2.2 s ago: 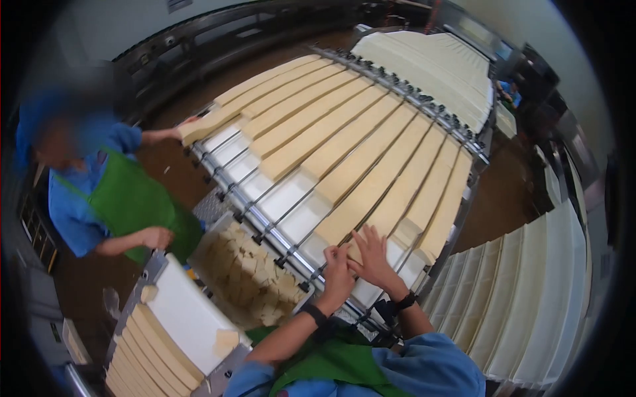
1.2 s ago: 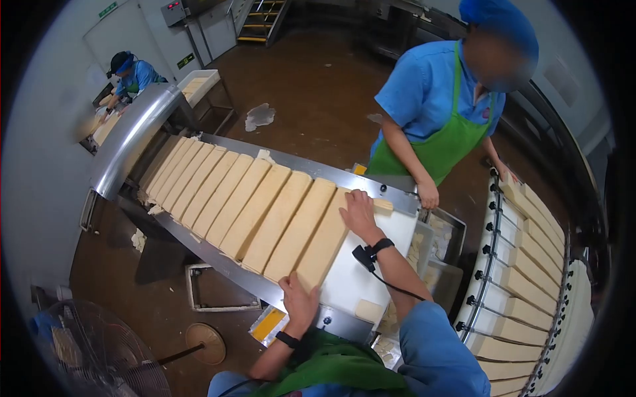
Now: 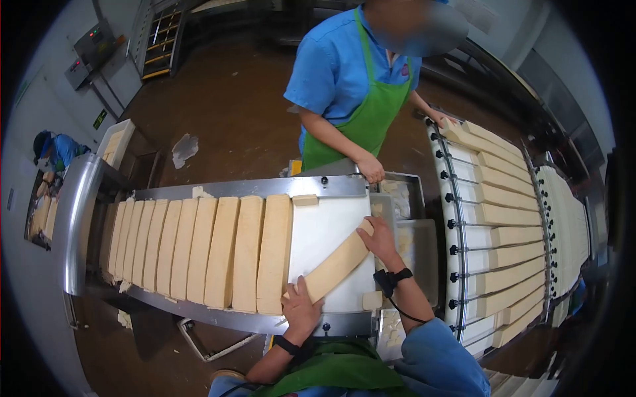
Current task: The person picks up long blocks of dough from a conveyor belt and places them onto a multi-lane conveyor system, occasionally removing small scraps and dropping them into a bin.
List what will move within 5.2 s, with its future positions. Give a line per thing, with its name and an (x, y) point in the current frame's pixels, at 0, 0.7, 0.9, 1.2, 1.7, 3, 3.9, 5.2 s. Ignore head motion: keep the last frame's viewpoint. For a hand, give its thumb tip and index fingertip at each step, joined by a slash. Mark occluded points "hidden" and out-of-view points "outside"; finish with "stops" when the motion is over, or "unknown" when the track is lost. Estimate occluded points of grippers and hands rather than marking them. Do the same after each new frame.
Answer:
long dough block: (336, 264) (342, 264) (343, 263) (391, 275) (484, 330) (500, 325) (504, 319) (504, 319)
long dough block: (247, 253) (247, 253) (247, 253) (247, 253) (247, 253) (247, 253) (247, 253) (330, 261)
left hand: (322, 302)/(299, 278) (327, 302)/(304, 279) (331, 302)/(307, 279) (353, 304)/(344, 282) (460, 347)/(478, 325) (465, 334)/(480, 314) (297, 316)/(269, 309) (315, 300)/(290, 276)
right hand: (359, 229)/(365, 219) (357, 228)/(362, 213) (360, 231)/(370, 221) (407, 257)/(421, 242) (504, 318)/(508, 318) (467, 334)/(483, 320) (467, 313)/(484, 293) (350, 229)/(360, 218)

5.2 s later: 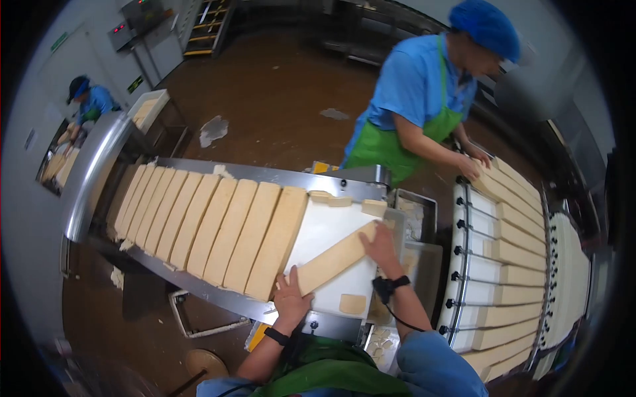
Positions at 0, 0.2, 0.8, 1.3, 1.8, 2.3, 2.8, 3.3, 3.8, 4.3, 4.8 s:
long dough block: (336, 260) (344, 266) (486, 374) (479, 387) (488, 381) (496, 373) stops
long dough block: (276, 243) (276, 243) (276, 243) (276, 243) (276, 243) (276, 243) (276, 243) (310, 249) (344, 257) (442, 280) (498, 271)
small dough piece: hidden hidden hidden hidden (449, 384) (433, 337) hidden hidden hidden hidden hidden
left hand: (312, 296)/(293, 267) (313, 296)/(296, 271) (436, 378)/(460, 358) (443, 391)/(454, 369) (440, 387)/(458, 370) (425, 338)/(439, 326) (300, 306)/(275, 294) (313, 304)/(288, 284) (324, 300)/(305, 276) (376, 298)/(379, 276) (477, 276)/(485, 253)
right hand: (361, 234)/(373, 225) (363, 245)/(375, 236) (489, 375)/(494, 375) (481, 377)/(491, 377) (440, 388)/(460, 379) (445, 382)/(468, 372) (364, 275)/(370, 254) (316, 212)/(326, 199) (361, 226)/(375, 217) (448, 269)/(466, 260) (497, 265)/(503, 267)

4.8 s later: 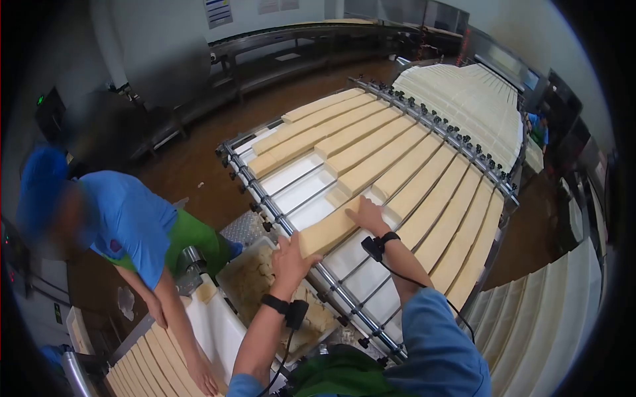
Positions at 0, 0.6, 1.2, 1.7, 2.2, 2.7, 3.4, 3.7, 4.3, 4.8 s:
long dough block: (331, 229) (338, 220) (356, 212) stops
long dough block: (169, 362) (169, 362) (169, 362) (184, 357) (201, 343) (239, 328) (357, 245) (365, 235) (374, 235) (374, 235)
long dough block: (152, 379) (152, 379) (152, 379) (152, 379) (152, 379) (152, 379) (152, 379) (152, 379) (152, 379) (171, 368)
left hand: (313, 258)/(299, 233) (307, 249)/(301, 238) (207, 384)/(191, 387) (216, 384)/(196, 389) (223, 376)/(198, 372) (238, 361)/(215, 352) (335, 265)/(315, 248) (327, 271)/(319, 255) (209, 362)/(200, 357) (206, 391)/(190, 396)
right hand: (348, 208)/(361, 197) (315, 246)/(317, 223) (209, 326)/(198, 315) (169, 329)/(164, 317) (197, 307)/(199, 292) (251, 304)/(260, 283) (371, 226)/(384, 209) (334, 267)/(337, 241) (291, 282)/(281, 262) (161, 346)/(153, 337)

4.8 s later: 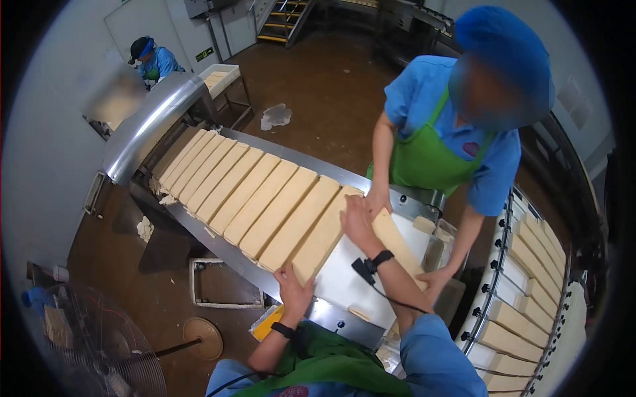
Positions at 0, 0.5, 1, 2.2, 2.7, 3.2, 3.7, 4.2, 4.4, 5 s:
long dough block: (324, 235) (329, 238) (374, 263) (478, 356) (489, 358) stops
small dough piece: hidden hidden hidden hidden hidden (476, 351) (476, 351) (473, 355) (467, 393) outside
left hand: (311, 280)/(290, 264) (319, 280)/(298, 258) (342, 288)/(338, 252) (475, 358)/(490, 345) (474, 352)/(492, 343) (435, 316)/(444, 299) (415, 317)/(428, 307) (407, 315)/(417, 305) (408, 321)/(417, 312) (412, 325)/(420, 319)
right hand: (341, 212)/(346, 197) (343, 207)/(354, 196) (409, 248)/(421, 247) (495, 360)/(505, 361) (469, 355)/(489, 352) (466, 354)/(487, 351) (464, 354)/(483, 354) (463, 359)/(479, 358) (458, 393)/(475, 396) outside

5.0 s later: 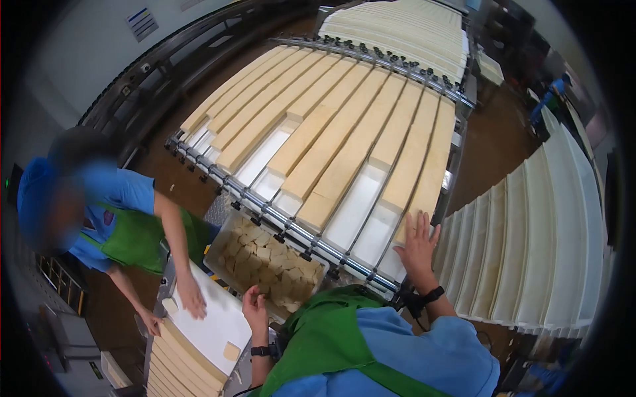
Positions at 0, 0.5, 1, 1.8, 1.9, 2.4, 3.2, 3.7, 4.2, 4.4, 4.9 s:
long dough block: (187, 363) (187, 363) (187, 363) (193, 346) (197, 339) (215, 333) (354, 211) (354, 191) (361, 192) stops
long dough block: (181, 372) (181, 372) (181, 372) (181, 372) (181, 372) (181, 372) (181, 372) (181, 372) (181, 372) (181, 372) (196, 350)
left hand: (260, 296)/(256, 287) (228, 345)/(221, 339) (217, 383)/(210, 396) (214, 369)/(199, 376) (215, 366)/(197, 370) (225, 358)/(204, 355) (336, 243)/(316, 224) (325, 245)/(316, 221) (206, 348)/(193, 347) (217, 381)/(207, 392) (216, 371)/(204, 381)
right hand: (397, 247)/(411, 215) (382, 242)/(388, 208) (184, 359)/(171, 356) (173, 326)/(169, 314) (181, 314)/(178, 300) (211, 310)/(211, 290) (362, 176)/(375, 159) (337, 238)/(336, 208) (244, 282)/(228, 265) (188, 334)/(175, 326) (167, 335)/(161, 325)

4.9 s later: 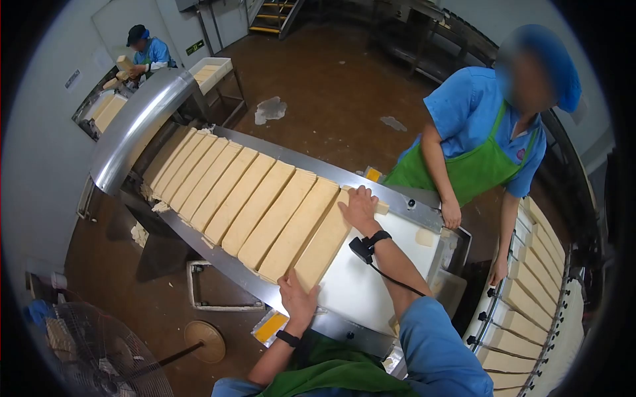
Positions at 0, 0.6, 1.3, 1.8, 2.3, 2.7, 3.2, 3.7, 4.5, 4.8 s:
long dough block: (325, 244) (372, 274) (480, 384) outside outside outside outside stops
small dough piece: hidden hidden hidden hidden outside (443, 389) hidden hidden hidden hidden
small dough piece: hidden hidden hidden hidden hidden hidden outside outside outside (475, 380)
left hand: (317, 288)/(292, 269) (335, 295)/(330, 266) (439, 376)/(464, 362) outside/(467, 395) outside/(466, 394) (442, 383)/(463, 376) (425, 342)/(440, 326) (407, 350)/(424, 345) stops
right hand: (340, 205)/(351, 195) (404, 261)/(418, 259) (486, 388)/(491, 388) (475, 396)/outside outside outside outside outside outside (471, 380)/(487, 374)

